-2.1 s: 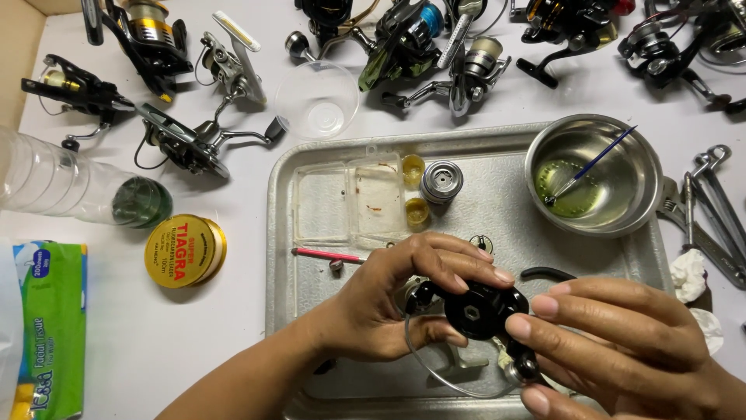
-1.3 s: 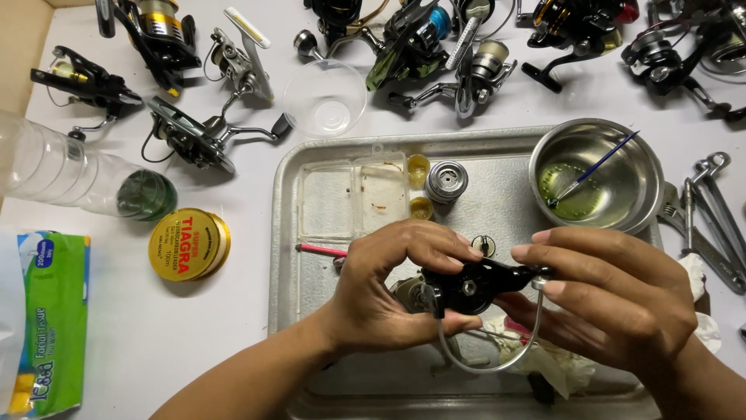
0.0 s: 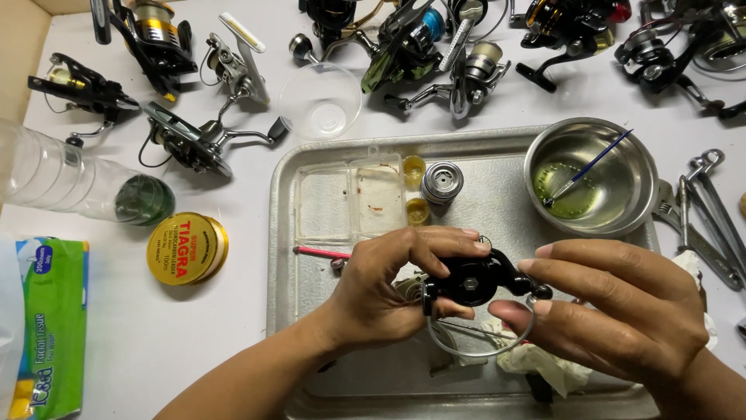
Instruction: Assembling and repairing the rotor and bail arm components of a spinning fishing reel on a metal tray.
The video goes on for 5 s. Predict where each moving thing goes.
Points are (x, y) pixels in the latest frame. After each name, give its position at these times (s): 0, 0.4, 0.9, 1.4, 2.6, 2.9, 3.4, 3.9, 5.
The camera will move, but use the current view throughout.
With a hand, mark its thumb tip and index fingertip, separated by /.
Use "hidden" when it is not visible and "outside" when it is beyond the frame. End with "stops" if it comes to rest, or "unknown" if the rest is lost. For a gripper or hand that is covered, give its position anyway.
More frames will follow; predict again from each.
black reel rotor with bail wire: (474, 281) (470, 276) (476, 286) (478, 283) (466, 275) (458, 264) stops
left hand: (468, 314)/(438, 275) (466, 307)/(433, 271) (475, 320)/(458, 253) (478, 318)/(450, 237) (468, 318)/(427, 259) stops
right hand: (496, 312)/(544, 306) (486, 318)/(541, 301) (491, 333)/(510, 315) (534, 260)/(542, 262) (527, 235)/(513, 195) (507, 266)/(500, 233) (506, 268)/(502, 236) (504, 274)/(506, 238) (505, 276)/(509, 242)

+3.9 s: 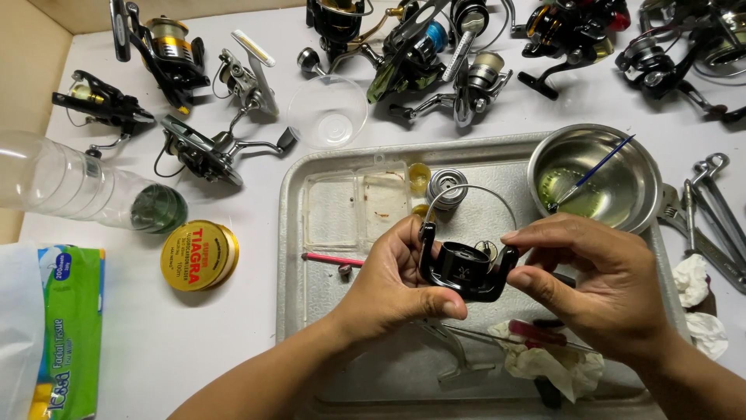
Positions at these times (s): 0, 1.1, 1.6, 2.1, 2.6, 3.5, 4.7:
black reel rotor with bail wire: (464, 268) (466, 269) (466, 269) (468, 271) (480, 270) (485, 266) (570, 217)
silver reel body with shaft: (431, 324) (431, 324) (431, 324) (431, 324) (431, 324) (431, 324) (436, 293)
left hand: (463, 310)/(431, 259) (461, 310)/(431, 259) (460, 309)/(434, 258) (459, 308)/(432, 259) (467, 299)/(448, 246) (482, 307)/(472, 226) (455, 329)/(417, 281)
right hand: (509, 277)/(510, 242) (510, 280)/(513, 246) (511, 281)/(514, 247) (513, 282)/(517, 248) (542, 271)/(554, 207) (527, 358)/(491, 230) (614, 228)/(576, 173)

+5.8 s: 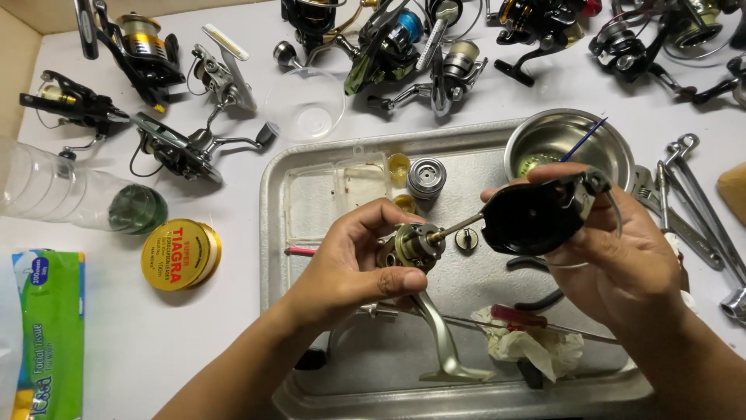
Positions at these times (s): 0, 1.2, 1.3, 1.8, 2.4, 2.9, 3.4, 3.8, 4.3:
black reel rotor with bail wire: (534, 216) (509, 235) (508, 238) (519, 238) (500, 245) (500, 245) (502, 254) (509, 238) (509, 239)
silver reel body with shaft: (406, 250) (405, 259) (406, 260) (410, 257) (417, 247) (411, 248) (423, 254) (412, 255) (407, 287)
left hand: (419, 280)/(408, 238) (441, 283)/(416, 246) (444, 284)/(418, 247) (444, 285)/(424, 244) (444, 285)/(427, 233) (442, 281)/(424, 229) (443, 289)/(437, 238) (445, 282)/(418, 231) (455, 302)/(410, 254)
right hand: (571, 235)/(529, 179) (523, 263)/(524, 214) (521, 267)/(524, 218) (532, 293)/(555, 240) (509, 307)/(540, 257) (517, 299)/(545, 236) (516, 303)/(539, 271) (532, 270)/(535, 208) (545, 255)/(527, 203)

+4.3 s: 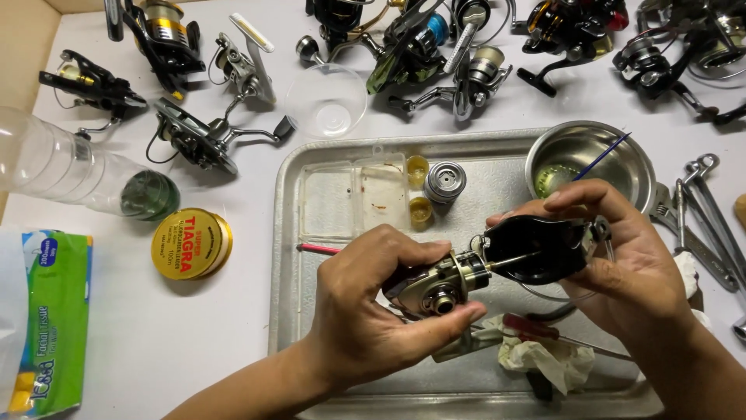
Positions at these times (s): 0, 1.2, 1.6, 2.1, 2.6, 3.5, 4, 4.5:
black reel rotor with bail wire: (536, 247) (504, 271) (488, 285) (472, 276) (488, 296) (482, 274) (461, 243) (351, 153)
silver reel body with shaft: (439, 289) (443, 272) (441, 273) (427, 270) (434, 281) (436, 279) (429, 256) (354, 203)
left hand: (483, 307)/(439, 256) (473, 303)/(451, 258) (469, 299)/(451, 262) (452, 294)/(446, 253) (447, 300)/(454, 266) (466, 324)/(465, 251) (448, 263)/(445, 221) (344, 170)/(336, 154)
right hand: (575, 265)/(555, 212) (523, 322)/(527, 285) (512, 321)/(574, 243) (513, 363)/(540, 215) (476, 344)/(480, 259) (484, 312)/(492, 248) (512, 286)/(526, 193) (580, 223)/(559, 254)

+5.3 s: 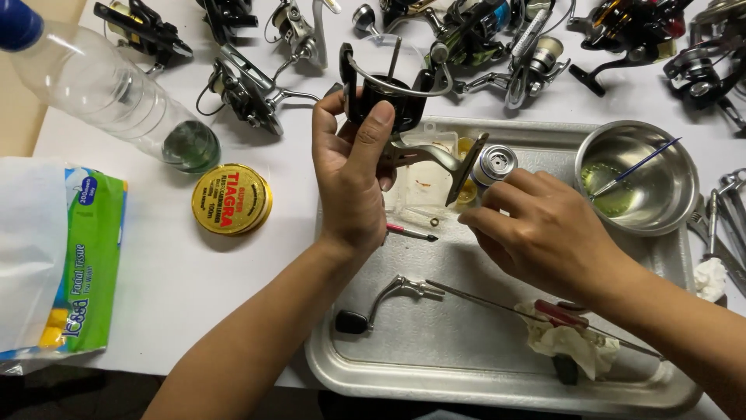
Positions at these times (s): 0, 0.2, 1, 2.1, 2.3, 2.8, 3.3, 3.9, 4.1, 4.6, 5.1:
black reel rotor with bail wire: (388, 102) (389, 108) (441, 135) (529, 226) (531, 229) (532, 236) stops
silver reel body with shaft: (393, 152) (391, 155) (424, 181) (483, 228) (484, 231) (488, 238) stops
small brass rotor nut: (434, 222) (434, 223) hidden (569, 238) (551, 243) (535, 250) hidden hidden hidden hidden hidden
left hand: (384, 108)/(366, 101) (388, 115)/(370, 108) (436, 152)/(420, 125) (523, 252)/(516, 203) (522, 257)/(518, 207) (525, 268)/(523, 215) stops
right hand: (471, 222)/(464, 212) (455, 214)/(442, 220) (474, 255)/(501, 246) (594, 229)/(599, 214) (576, 239)/(583, 224) (552, 247)/(568, 227) (551, 249)/(569, 234) stops

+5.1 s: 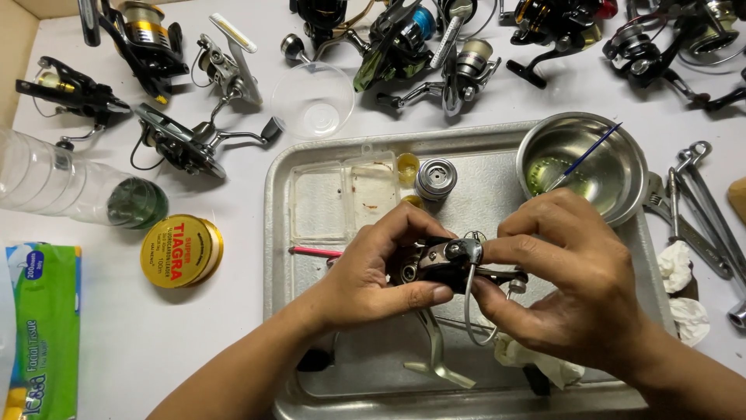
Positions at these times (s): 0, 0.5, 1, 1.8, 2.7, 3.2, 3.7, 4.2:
black reel rotor with bail wire: (449, 262) (450, 261) (449, 262) (450, 261) (435, 233) (419, 212) stops
silver reel body with shaft: (408, 271) (408, 271) (408, 270) (409, 270) (397, 244) (388, 247) (388, 252) (396, 251)
left hand: (446, 296)/(441, 244) (448, 295)/(443, 244) (446, 296)/(441, 243) (449, 294)/(442, 243) (429, 255)/(431, 199) (409, 231)/(404, 191) stops
right hand: (467, 270)/(484, 255) (467, 271)/(482, 256) (467, 272)/(484, 255) (469, 270)/(483, 258) (558, 254)/(575, 234) (544, 367)/(542, 367) (495, 372)/(515, 378) (545, 374)/(530, 353)

